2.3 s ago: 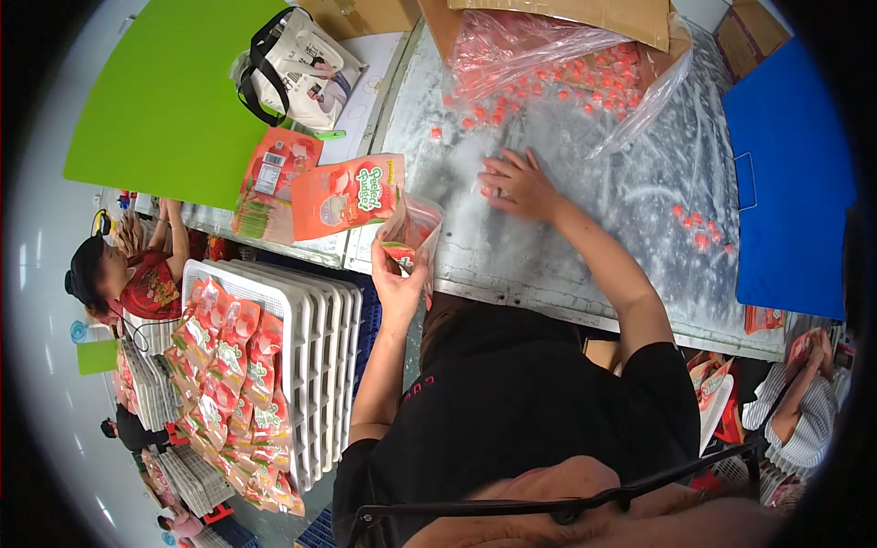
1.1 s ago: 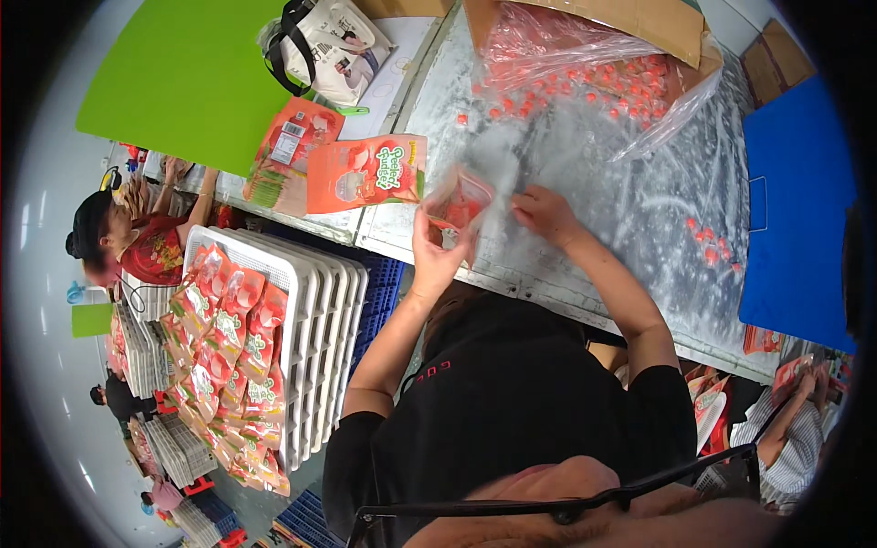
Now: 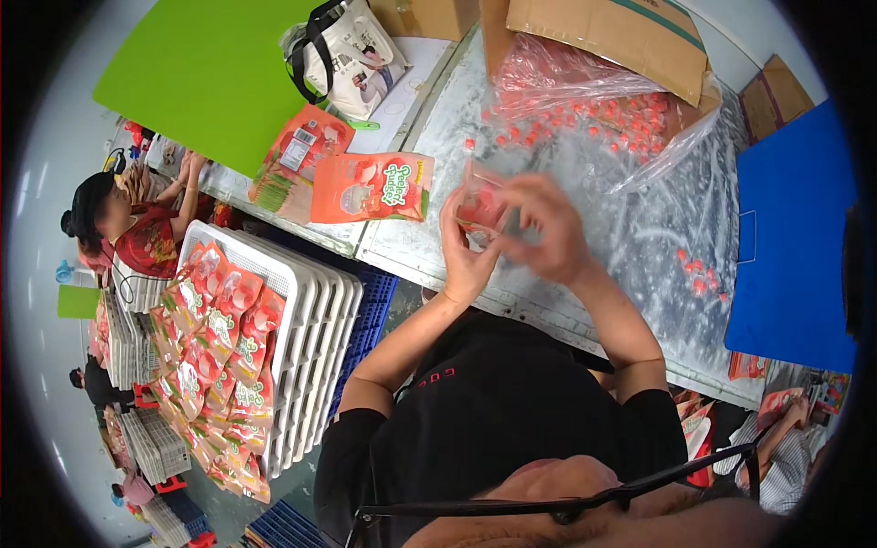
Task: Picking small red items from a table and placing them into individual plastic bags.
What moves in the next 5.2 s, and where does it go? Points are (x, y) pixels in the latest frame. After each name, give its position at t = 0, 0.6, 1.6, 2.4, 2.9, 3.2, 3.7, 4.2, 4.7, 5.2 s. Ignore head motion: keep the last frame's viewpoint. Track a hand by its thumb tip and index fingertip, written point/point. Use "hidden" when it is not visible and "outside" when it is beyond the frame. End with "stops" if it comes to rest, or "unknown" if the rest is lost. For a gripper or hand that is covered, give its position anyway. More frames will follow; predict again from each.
red candy pouch: (480, 205) (502, 236) (509, 251) (504, 262) (517, 255) (506, 251) (508, 259) (492, 253) (217, 292) (217, 275)
left hand: (502, 235)/(464, 191) (507, 263)/(501, 213) (503, 234)/(506, 221) (502, 232)/(509, 235) (517, 236)/(504, 207) (550, 291)/(538, 239) (508, 224)/(502, 217) (458, 220)/(472, 220) (198, 313)/(192, 313) (304, 203)/(292, 197)
right hand: (513, 221)/(511, 202) (537, 257)/(529, 242) (540, 227)/(535, 223) (531, 239)/(524, 232) (539, 229)/(534, 225) (539, 228)/(533, 224) (536, 229)/(532, 224) (511, 219)/(506, 213) (529, 160)/(524, 154) (599, 110)/(606, 102)

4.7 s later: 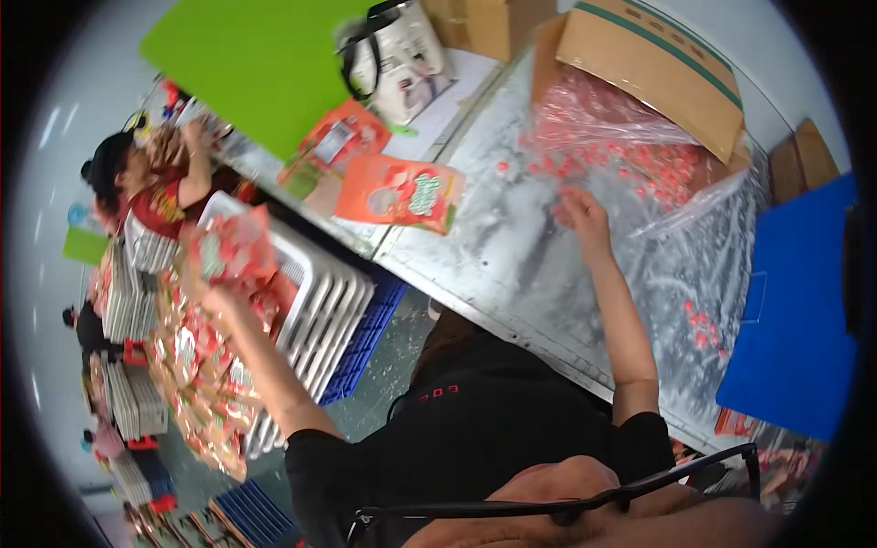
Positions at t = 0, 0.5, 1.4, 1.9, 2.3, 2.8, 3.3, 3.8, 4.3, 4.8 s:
red candy pouch: (400, 193) (400, 193) (409, 185) (426, 208) (423, 217) (463, 224) (480, 244) (494, 301) (499, 306) (495, 295)
left hand: (207, 266)/(201, 265) (343, 186)/(333, 177) (455, 192)/(448, 191) (462, 214)/(457, 220) (459, 222)/(456, 231) (487, 225)/(489, 234) (506, 246)/(498, 247) (498, 339)/(537, 276) (494, 330)/(518, 290) (487, 316)/(507, 281)
right hand: (569, 197)/(564, 190) (641, 163)/(649, 156) (515, 200)/(518, 172) (503, 183)/(504, 155) (506, 199)/(512, 171) (504, 262)/(503, 241) (489, 300)/(491, 284) (496, 336)/(499, 322) (567, 308)/(578, 290) (587, 294)/(596, 279)

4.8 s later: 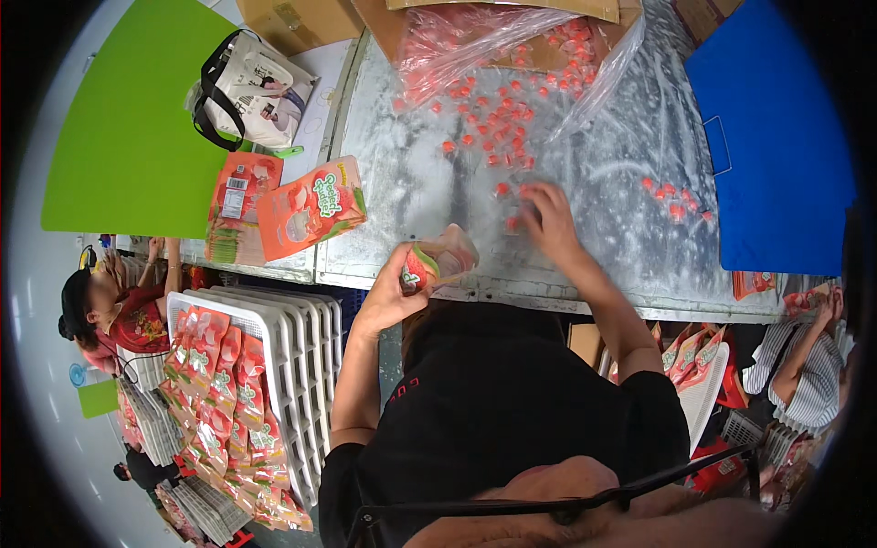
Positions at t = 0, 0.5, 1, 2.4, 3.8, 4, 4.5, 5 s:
red candy pouch: (436, 263) (432, 259) (428, 260) (406, 247) (427, 225) (426, 222) (385, 213) (370, 230)
handful of red wrapped candies: hidden (517, 212) (512, 218) (499, 220) (460, 207) hidden hidden hidden
handful of red wrapped candies: hidden hidden hidden hidden hidden hidden (477, 140) (478, 199)
left hand: (427, 292)/(428, 249) (424, 294)/(424, 247) (423, 293)/(422, 245) (404, 277)/(394, 234) (450, 247)/(418, 206) (448, 242)/(416, 202) (406, 236)/(358, 208) (400, 251)/(343, 229)
right hand: (523, 214)/(524, 195) (515, 181)/(516, 156) (519, 216)/(507, 193) (500, 235)/(488, 197) (461, 180)/(460, 174) (458, 176)/(457, 170) (446, 162)/(450, 137) (501, 180)/(491, 157)

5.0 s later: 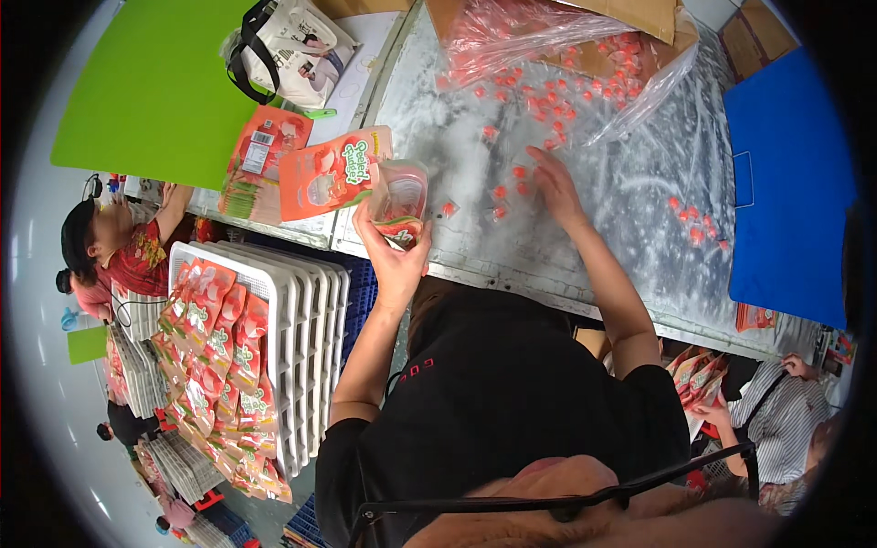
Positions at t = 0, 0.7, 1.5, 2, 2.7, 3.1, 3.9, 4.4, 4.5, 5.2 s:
red candy pouch: (399, 203) (375, 209) (449, 203) (465, 197) (443, 194) (423, 206) (415, 207) (423, 205) (424, 204) (459, 208)
handful of red wrapped candies: (508, 189) (515, 189) (533, 188) (483, 181) hidden hidden hidden hidden hidden hidden
handful of red wrapped candies: hidden hidden hidden hidden (545, 104) (541, 175) (534, 193) (529, 190) (526, 186) (547, 224)
left hand: (427, 229)/(372, 198) (408, 228)/(351, 202) (469, 230)/(427, 184) (480, 225)/(442, 181) (462, 220)/(421, 177) (437, 229)/(399, 189) (436, 232)/(391, 193) (445, 232)/(399, 191) (447, 231)/(401, 189) (481, 236)/(435, 183)
right hand: (534, 174)/(527, 150) (458, 226)/(444, 204) (529, 158)/(527, 155) (498, 171)/(488, 146) (516, 137)/(525, 114) (553, 163)/(550, 142) (510, 161)/(497, 154) (532, 201)/(527, 168) (518, 207)/(512, 171) (539, 217)/(541, 206)

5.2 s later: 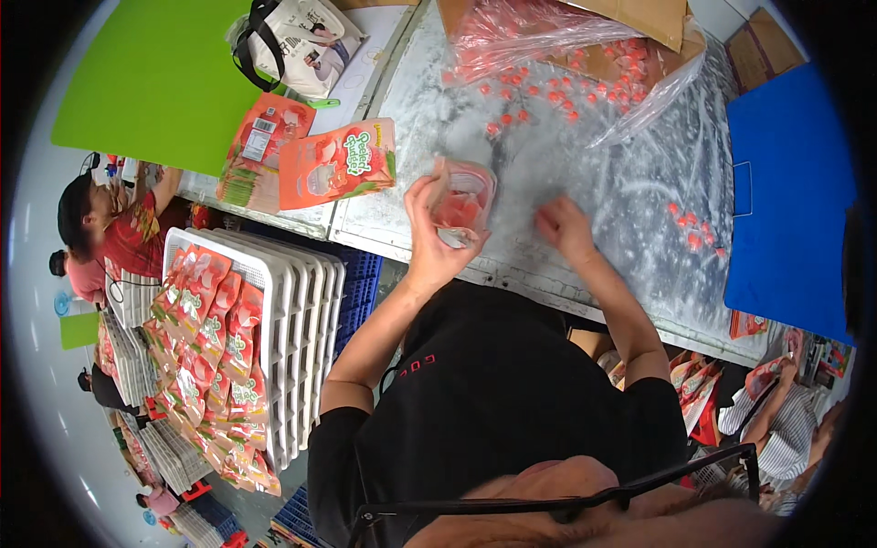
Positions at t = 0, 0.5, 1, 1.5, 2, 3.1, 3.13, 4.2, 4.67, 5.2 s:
red candy pouch: (462, 203) (494, 201) (500, 191) (476, 200) (478, 213) (477, 232) (478, 231) (476, 225) (483, 220) (484, 214)
handful of red wrapped candies: (547, 223) (550, 170) (508, 188) hidden hidden hidden hidden hidden hidden hidden
left hand: (482, 232)/(439, 177) (502, 234)/(476, 180) (518, 225)/(479, 169) (496, 245)/(442, 177) (484, 240)/(482, 191) (481, 229)/(478, 210) (480, 229)/(478, 210) (460, 193)/(467, 186) (451, 194)/(459, 200) (454, 178)/(465, 188)
right hand: (540, 216)/(542, 206) (524, 168)/(527, 162) (517, 151)/(506, 142) (500, 223)/(493, 209) (490, 249)/(492, 237) (494, 232)/(493, 231) (493, 231)/(492, 230) (490, 194)/(483, 186) (499, 180)/(492, 175) (494, 183)/(489, 178)

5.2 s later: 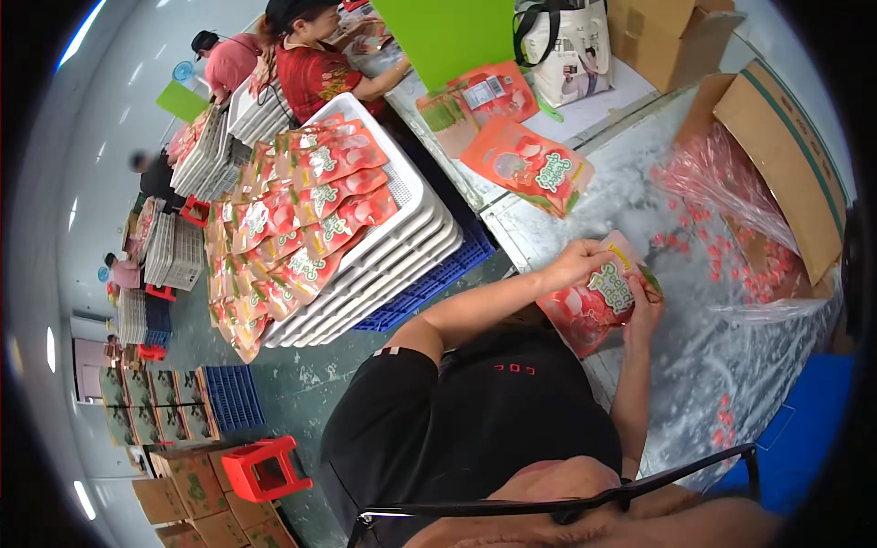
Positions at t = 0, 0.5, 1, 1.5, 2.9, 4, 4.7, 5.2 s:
red candy pouch: (600, 295) (575, 263) (348, 197) stops
red candy pouch: (528, 164) (528, 164) (528, 164) (528, 164) (524, 166) (555, 310) (549, 314) (552, 306)
handful of red wrapped candies: hidden hidden hidden (697, 245) (656, 271) (669, 280) (656, 278) (648, 290)
left hand: (610, 252)/(610, 265) (550, 219)/(559, 226) (327, 214)/(299, 200) (384, 184)/(373, 163) (566, 194)/(560, 195) (539, 349)/(600, 295) (543, 331)/(581, 292) (547, 325)/(581, 283)
right hand: (631, 278)/(629, 272) (627, 260)/(621, 247) (653, 277)/(646, 270) (703, 257)/(712, 248) (667, 291)/(675, 278) (552, 332)/(560, 336) (660, 286)/(673, 270) (629, 302)/(649, 276)

